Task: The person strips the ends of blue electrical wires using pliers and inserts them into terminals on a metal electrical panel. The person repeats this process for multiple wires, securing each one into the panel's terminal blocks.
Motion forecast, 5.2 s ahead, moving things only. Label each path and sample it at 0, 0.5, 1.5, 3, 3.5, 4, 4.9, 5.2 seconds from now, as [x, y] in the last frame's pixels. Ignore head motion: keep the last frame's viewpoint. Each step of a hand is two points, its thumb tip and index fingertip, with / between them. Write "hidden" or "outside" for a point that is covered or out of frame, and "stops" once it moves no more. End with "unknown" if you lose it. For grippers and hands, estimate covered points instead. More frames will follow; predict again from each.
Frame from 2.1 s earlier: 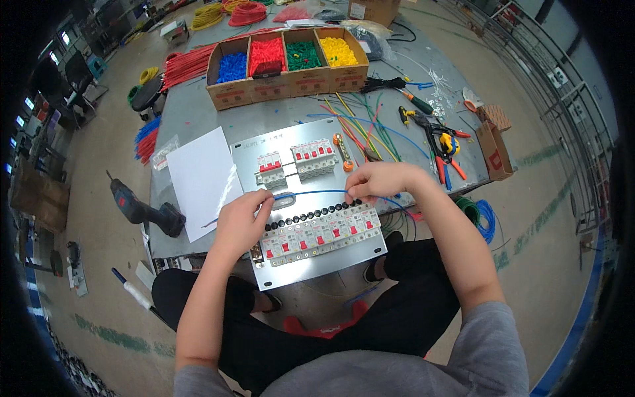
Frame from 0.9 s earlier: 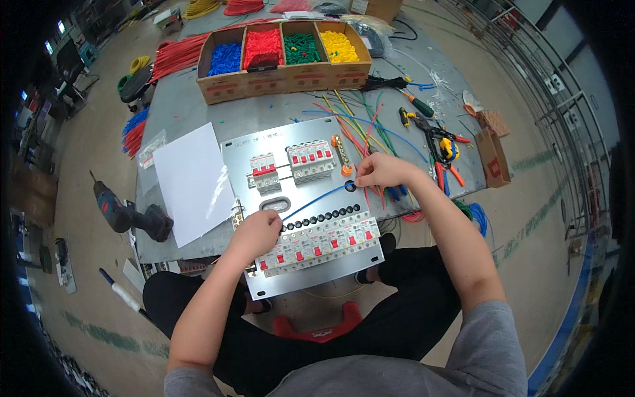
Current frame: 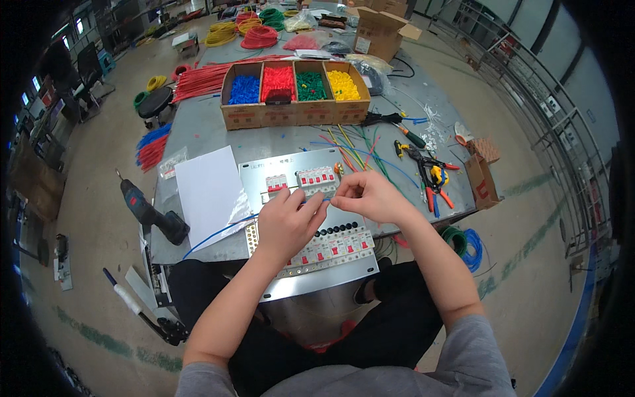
long blue wire: [253, 217] [347, 214] [360, 181] hidden hidden hidden hidden [411, 274]
blue-handled pliers: [380, 194] [382, 194] [381, 215] [347, 193] [357, 197] [395, 205] [373, 213] [373, 213]
cut piece of blue wire: hidden hidden hidden [226, 232] [257, 208] [367, 155] stops
thin bare copper wire: hidden hidden hidden hidden [264, 204] [208, 190] hidden hidden
left hand: [322, 206]/[317, 201] [335, 215]/[331, 213] [354, 191]/[350, 186] [318, 196]/[323, 179] [317, 218]/[330, 197] [248, 171]/[253, 156] [345, 237]/[341, 229] [340, 234]/[338, 228]
right hand: [335, 205]/[341, 204] [378, 205]/[393, 197] [363, 218]/[364, 208] [331, 198]/[337, 202] [341, 198]/[340, 210] [394, 187]/[388, 194] [463, 244]/[458, 242] [400, 301]/[398, 302]

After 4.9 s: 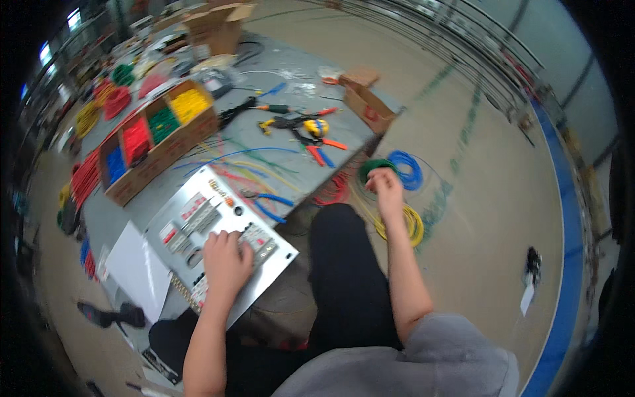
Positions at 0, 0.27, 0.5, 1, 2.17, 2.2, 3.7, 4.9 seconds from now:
long blue wire: hidden [357, 226] [363, 241] [360, 245] [437, 246] [413, 259] [278, 300] [270, 315]
left hand: [243, 244]/[237, 238] [240, 242]/[236, 238] [237, 242]/[234, 238] [239, 242]/[236, 239] [239, 224]/[282, 249] [233, 218]/[280, 247] [221, 267]/[238, 263] [201, 283]/[207, 290]
right hand: [372, 178]/[366, 179] [362, 256]/[362, 257] [367, 264]/[372, 262] [364, 268]/[362, 268] [472, 274]/[464, 266] [435, 290]/[428, 282] [313, 325]/[307, 325] [294, 328]/[291, 315]

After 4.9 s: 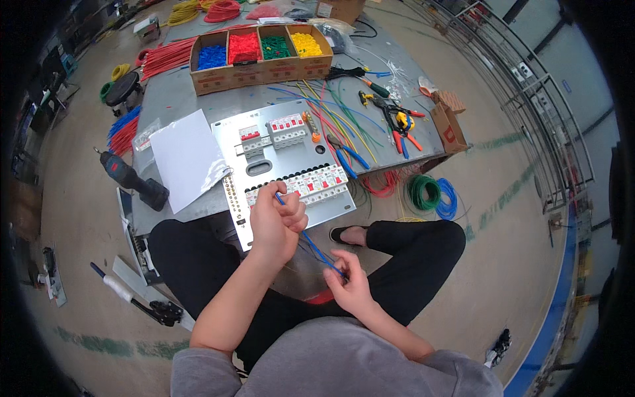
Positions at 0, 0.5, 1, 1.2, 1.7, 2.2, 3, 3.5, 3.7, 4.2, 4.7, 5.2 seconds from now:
long blue wire: [316, 248] [316, 244] [308, 247] [311, 247] [319, 248] [297, 219] [333, 205] [328, 131] [318, 136] [307, 158] [303, 167] [305, 170]
left hand: [279, 184]/[283, 193] [278, 189]/[280, 198] [279, 186]/[281, 196] [282, 188]/[286, 196] [288, 189]/[301, 192] [338, 266]/[346, 250] [275, 201]/[274, 201] [271, 161]/[270, 170] [271, 165]/[271, 175] [280, 172]/[281, 181] [278, 176]/[277, 186] [280, 179]/[277, 186]
right hand: [327, 271]/[330, 257] [325, 258]/[327, 249] [318, 265]/[313, 265] [321, 265]/[316, 268] [327, 265]/[321, 269] [327, 271]/[322, 273] [388, 218]/[384, 216] [389, 128]/[392, 133] [370, 124]/[374, 132] [337, 145]/[341, 148] [328, 158]/[334, 161] [329, 160]/[334, 161]

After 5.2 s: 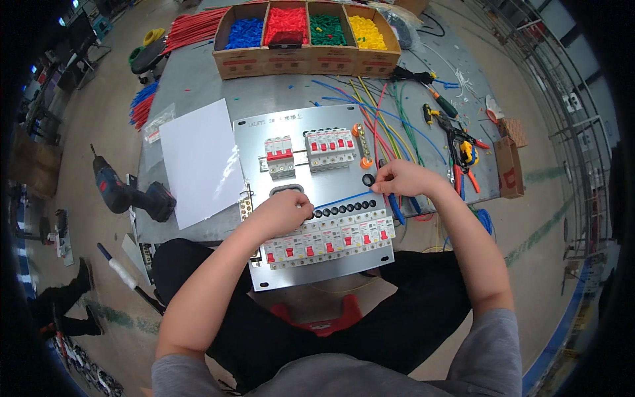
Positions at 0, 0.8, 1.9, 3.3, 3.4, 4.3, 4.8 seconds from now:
long blue wire: [343, 199] [340, 193] [338, 194] [255, 222] [257, 224] [376, 222] [440, 225]
blue-handled pliers: [398, 203] [398, 203] [398, 203] [398, 203] [398, 203] [416, 165] [433, 260]
left hand: [311, 209]/[306, 214] [307, 207]/[303, 216] [302, 207]/[300, 216] [343, 225]/[345, 218] [344, 232]/[347, 226] [339, 229]/[340, 222] [382, 240]/[380, 229]
right hand: [376, 191]/[380, 191] [378, 182]/[374, 179] [377, 184]/[374, 181] [365, 231]/[361, 220] [366, 238]/[363, 227] [425, 174]/[423, 178] [426, 254]/[431, 244]

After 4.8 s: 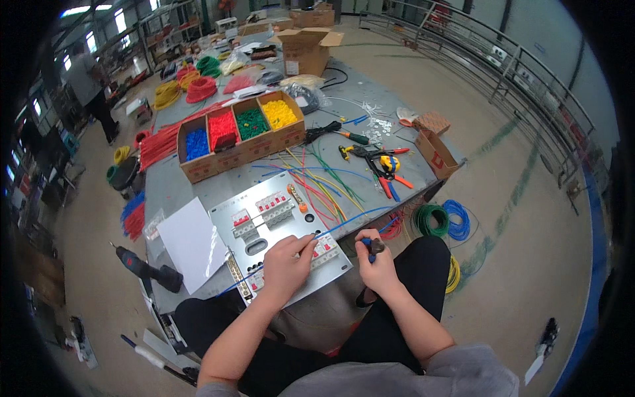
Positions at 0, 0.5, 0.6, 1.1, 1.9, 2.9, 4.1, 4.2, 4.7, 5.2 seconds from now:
long blue wire: [352, 218] [408, 217] [407, 218] [403, 212] hidden hidden [412, 294] [408, 293] [415, 298] hidden
blue-handled pliers: [372, 247] [368, 239] [367, 240] [365, 242] [376, 240] [358, 213] [348, 215] stops
left hand: [315, 243]/[312, 238] [358, 246]/[355, 240] [359, 249]/[355, 242] [349, 244]/[348, 236] [330, 259]/[329, 256] [244, 255]/[242, 255] [286, 250]/[282, 250] [284, 250]/[280, 251] [297, 252]/[294, 252] [300, 254]/[296, 254]
right hand: [359, 243]/[359, 235] [359, 250]/[363, 219] [357, 251]/[362, 220] [351, 246]/[359, 230] [356, 241]/[358, 250] [351, 221]/[355, 216] [399, 319]/[399, 324] [396, 317]/[397, 323] [399, 316]/[399, 321] [417, 313]/[411, 314]

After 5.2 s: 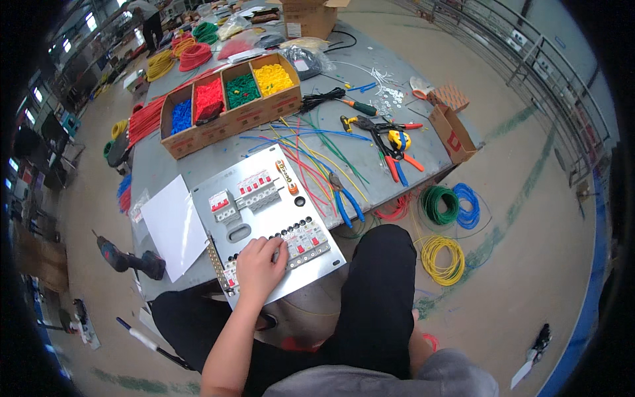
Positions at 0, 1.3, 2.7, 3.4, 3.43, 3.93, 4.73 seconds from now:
long blue wire: hidden [357, 342] [342, 340] [361, 365] [363, 367] [359, 352] [334, 295]
thin bare copper wire: hidden [288, 352] [265, 321] [240, 304] [243, 303] hidden hidden
left hand: [280, 247]/[276, 247] [261, 277]/[268, 293] [235, 262]/[238, 272] [210, 244]/[214, 247] [217, 245]/[222, 248] [180, 244]/[186, 276] [149, 256]/[162, 269]
right hand: [415, 302]/[409, 303] [446, 289]/[437, 307] [549, 305]/[555, 306] [551, 289]/[554, 285] [549, 290]/[551, 285] [535, 251]/[532, 246] [528, 268]/[525, 274]

